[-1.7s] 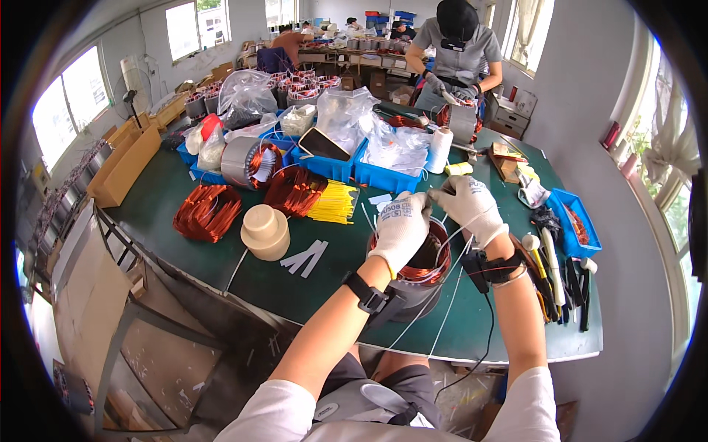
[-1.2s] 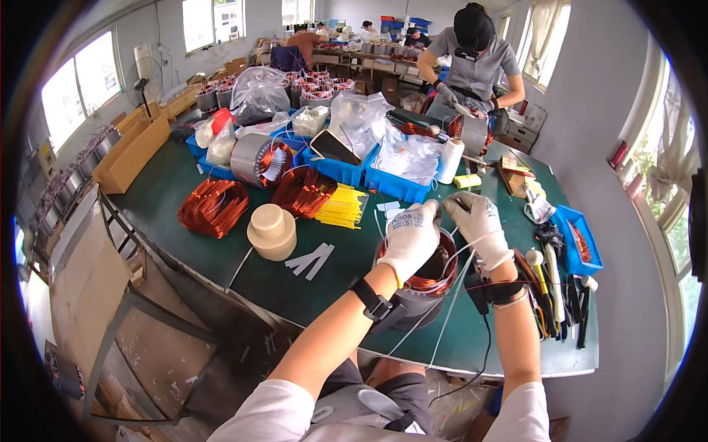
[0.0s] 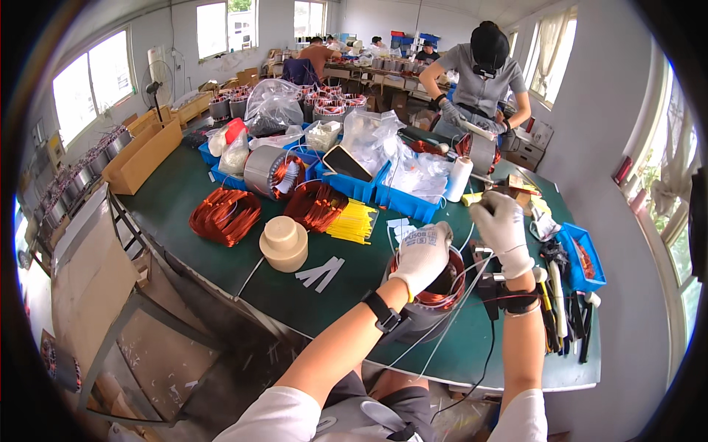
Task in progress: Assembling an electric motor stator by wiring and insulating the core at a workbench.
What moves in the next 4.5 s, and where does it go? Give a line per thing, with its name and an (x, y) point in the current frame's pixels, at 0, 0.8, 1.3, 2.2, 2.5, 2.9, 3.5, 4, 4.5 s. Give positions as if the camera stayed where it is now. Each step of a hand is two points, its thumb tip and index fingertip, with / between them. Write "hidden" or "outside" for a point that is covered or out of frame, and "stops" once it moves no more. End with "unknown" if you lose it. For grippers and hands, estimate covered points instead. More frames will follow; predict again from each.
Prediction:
white binding cord: (460, 301) (468, 379) (467, 363) (479, 323) (492, 326) (492, 354) (474, 346) (477, 372) (408, 363)
white-sleeved copper lead wire: (391, 240) (391, 240) (391, 240) (391, 240) (391, 240) (391, 240) (391, 240) (391, 240) (412, 293)
left hand: (446, 238)/(444, 236) (444, 181)/(444, 176) (430, 221)/(433, 198) (466, 165)/(466, 150) (480, 166)/(482, 155) (488, 162)/(482, 143) (398, 257)/(393, 233) (385, 239)/(388, 228) (395, 288)/(409, 280)
right hand: (478, 205)/(480, 210) (497, 346)/(493, 344) (489, 314)/(485, 312) (508, 196)/(501, 187) (541, 227)/(533, 219) (544, 283)/(540, 277) (517, 311)/(509, 302) (528, 334)/(517, 330) (419, 328)/(426, 306)

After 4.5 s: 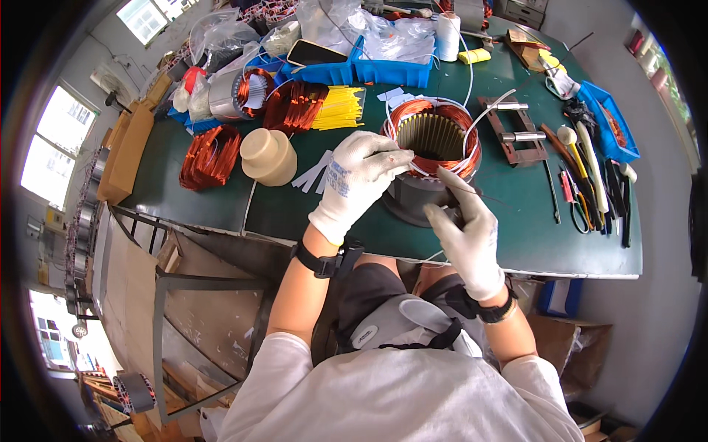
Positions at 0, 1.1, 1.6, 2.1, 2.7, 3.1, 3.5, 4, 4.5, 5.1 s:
white binding cord: (431, 257) (471, 245) (455, 242) (438, 237) (430, 235) (410, 185) (289, 213) (362, 236) (400, 276) (415, 274)
small dark sandpaper piece: hidden (499, 173) (491, 203) (466, 175) (480, 250) (483, 288) (492, 299) (487, 276) (493, 204) (476, 197)
white-sleeved copper lead wire: (417, 168) (450, 173) (464, 166) (464, 184) (463, 203) (462, 214) (462, 214) (462, 214) (458, 212) (478, 183)
left hand: (396, 166)/(408, 153) (428, 175)/(433, 163) (434, 173)/(431, 169) (434, 178)/(435, 175) (435, 194)/(430, 190) (367, 208)/(399, 223) (184, 269)/(188, 256) (267, 284)/(264, 276) (424, 227)/(438, 163) (429, 222)/(451, 154)
right hand: (435, 211)/(438, 181) (480, 172)/(476, 172) (464, 226)/(456, 195) (449, 207)/(441, 186) (484, 192)/(501, 131) (481, 316)/(468, 306) (489, 312)/(482, 307) (476, 298)/(470, 290) (475, 223)/(462, 195) (445, 211)/(442, 195)

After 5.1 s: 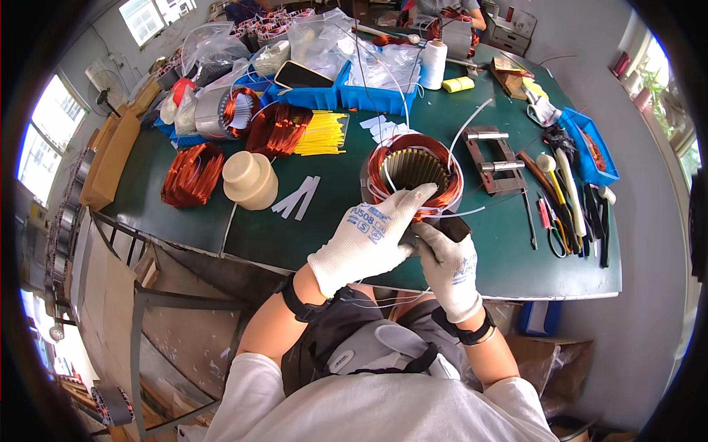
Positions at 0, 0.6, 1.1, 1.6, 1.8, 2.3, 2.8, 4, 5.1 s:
white binding cord: (393, 302) (395, 219) (404, 216) (418, 232) (418, 228) (415, 228) (415, 228) (420, 237) (432, 264)
small dark sandpaper piece: (454, 228) (462, 227) (468, 221) (451, 257) (459, 238) (448, 216) (456, 239) hidden hidden
white-sleeved copper lead wire: (456, 214) (427, 243) (434, 235) (459, 215) stops
left hand: (406, 252)/(430, 187) (397, 236)/(405, 239) (403, 235)/(414, 238) (417, 246)/(422, 252) (412, 245)/(413, 244) (400, 254)/(410, 246) (408, 247)/(406, 242) (419, 263)/(418, 259) (411, 214)/(409, 214)
right hand: (422, 241)/(421, 226) (432, 242)/(429, 234) (434, 238)/(435, 228) (425, 272)/(424, 269) (428, 260)/(427, 256) (420, 241)/(421, 234) (425, 257)/(422, 246) (439, 257)/(440, 243) (442, 323)/(427, 314)

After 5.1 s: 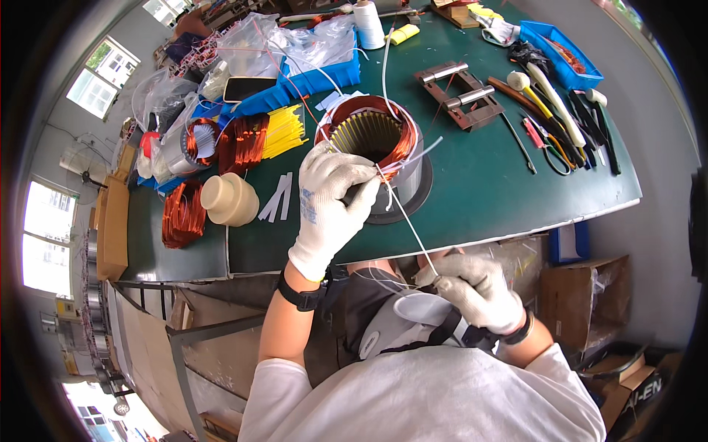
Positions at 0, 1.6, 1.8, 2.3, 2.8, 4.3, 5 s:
white binding cord: (409, 224) (402, 194) (395, 200) (473, 179) (413, 222) (401, 220) (424, 219)
small dark sandpaper piece: hidden hidden hidden (570, 196) hidden hidden (493, 266)
left hand: (373, 179)/(370, 180) (384, 186)/(381, 178) (377, 188)/(376, 185) (393, 173)/(395, 156) (382, 182)/(384, 176) (367, 174)/(339, 114) (377, 191)/(384, 182)
right hand: (439, 285)/(420, 279) (410, 214)/(398, 230) (388, 221)/(381, 231) (548, 192)/(551, 194) (431, 150)/(423, 147) (382, 159)/(382, 151) (486, 291)/(482, 288)

